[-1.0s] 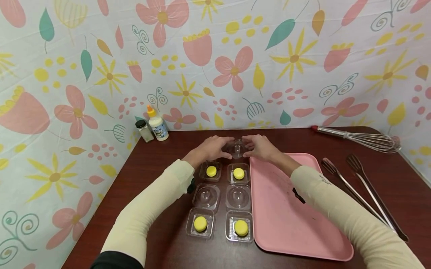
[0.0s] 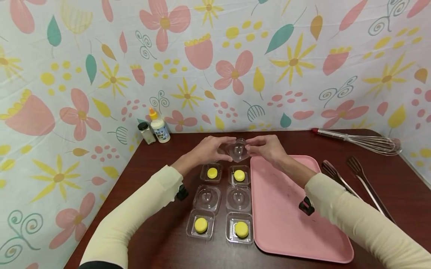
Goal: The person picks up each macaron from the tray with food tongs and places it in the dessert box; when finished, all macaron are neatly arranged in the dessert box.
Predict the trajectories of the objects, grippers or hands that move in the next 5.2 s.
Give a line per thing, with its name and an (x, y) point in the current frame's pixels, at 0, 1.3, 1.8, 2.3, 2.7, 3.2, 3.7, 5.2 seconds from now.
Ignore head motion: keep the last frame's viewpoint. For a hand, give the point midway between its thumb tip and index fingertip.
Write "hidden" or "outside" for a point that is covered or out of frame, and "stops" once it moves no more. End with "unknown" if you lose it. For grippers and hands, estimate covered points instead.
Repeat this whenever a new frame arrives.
clear domed plastic lid: (239, 150) (240, 147) (236, 155) (236, 154) (239, 149) (240, 158) (239, 171) (238, 173)
left hand: (241, 149) (237, 149) (237, 150) (235, 149) (239, 149) (242, 158) (243, 170) (242, 172)
right hand: (253, 145) (253, 143) (252, 147) (248, 153) (251, 151) (250, 156) (250, 169) (248, 173)

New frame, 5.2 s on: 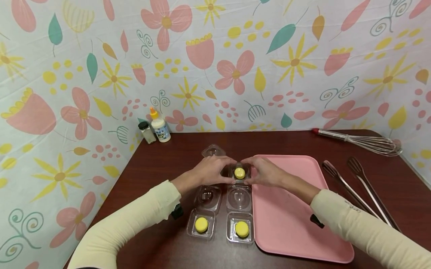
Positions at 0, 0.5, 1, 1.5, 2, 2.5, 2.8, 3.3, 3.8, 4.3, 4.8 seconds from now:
left hand: (243, 172) (243, 173) (242, 169) (232, 162) (215, 147) (214, 150) (214, 151) (215, 147) (214, 144) (218, 145) (219, 150)
right hand: (249, 173) (250, 173) (252, 169) (250, 169) (237, 155) (232, 153) (230, 153) (229, 148) (231, 143) (233, 147) (231, 149)

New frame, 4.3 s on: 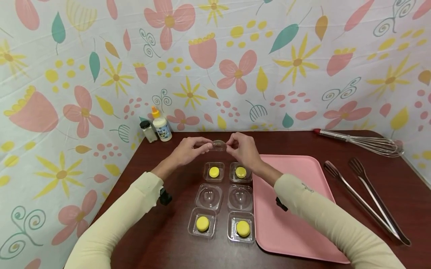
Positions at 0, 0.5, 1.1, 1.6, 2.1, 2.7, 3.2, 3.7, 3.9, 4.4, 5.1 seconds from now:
clear domed plastic lid: (218, 145) (217, 148) (215, 155) (214, 160) (214, 169) stops
left hand: (219, 145) (220, 149) (218, 154) (217, 159) (217, 167) (217, 170) (218, 171) (218, 165) (221, 164) (235, 185) (239, 196)
right hand: (234, 147) (233, 149) (226, 153) (225, 159) (224, 168) (224, 170) (224, 172) (231, 160) (237, 163) (250, 183) (257, 198)

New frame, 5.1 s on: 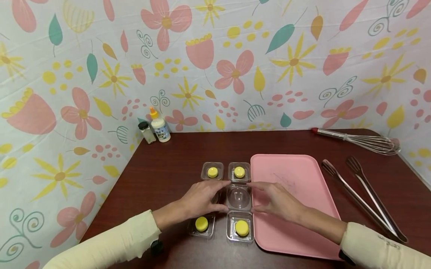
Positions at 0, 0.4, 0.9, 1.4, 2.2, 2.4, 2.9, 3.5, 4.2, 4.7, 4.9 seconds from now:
clear domed plastic lid: (238, 197) (239, 196) (238, 191) (240, 187) (243, 182) (243, 183) (241, 187) (240, 198) (241, 223) (241, 226) (241, 227)
left hand: (237, 195) (238, 195) (236, 189) (241, 185) (244, 183) (244, 183) (243, 185) (243, 198) (245, 219) (244, 224) (245, 228)
right hand: (256, 197) (255, 198) (254, 188) (257, 179) (260, 186) (260, 186) (253, 183) (250, 198) (251, 220) (250, 225) (250, 229)

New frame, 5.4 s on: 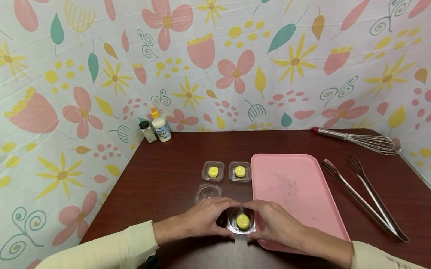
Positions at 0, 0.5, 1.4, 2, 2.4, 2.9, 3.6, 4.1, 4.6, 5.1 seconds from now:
clear domed plastic lid: (209, 194) (209, 194) (209, 194) (208, 196) (208, 194) (207, 190) (211, 187) (214, 182) (213, 180) (211, 184)
left hand: (245, 221) (245, 217) (207, 186) (206, 193) (206, 193) (206, 190) (210, 186) (212, 181) (213, 179) (212, 184)
right hand: (250, 222) (250, 218) (225, 192) (223, 194) (222, 193) (223, 188) (228, 179) (231, 179) (230, 182) (219, 185)

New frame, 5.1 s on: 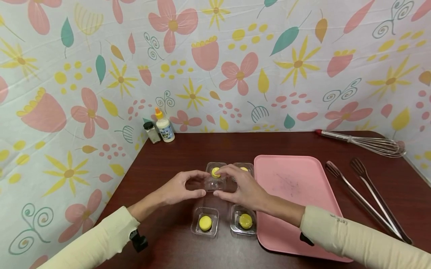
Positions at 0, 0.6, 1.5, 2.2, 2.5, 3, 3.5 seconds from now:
clear domed plastic lid: (214, 184) (209, 204) (206, 221) (207, 218) stops
left hand: (215, 184) (212, 203) (209, 219) (210, 219) (212, 214) stops
right hand: (222, 185) (219, 204) (215, 221) (217, 221) stops

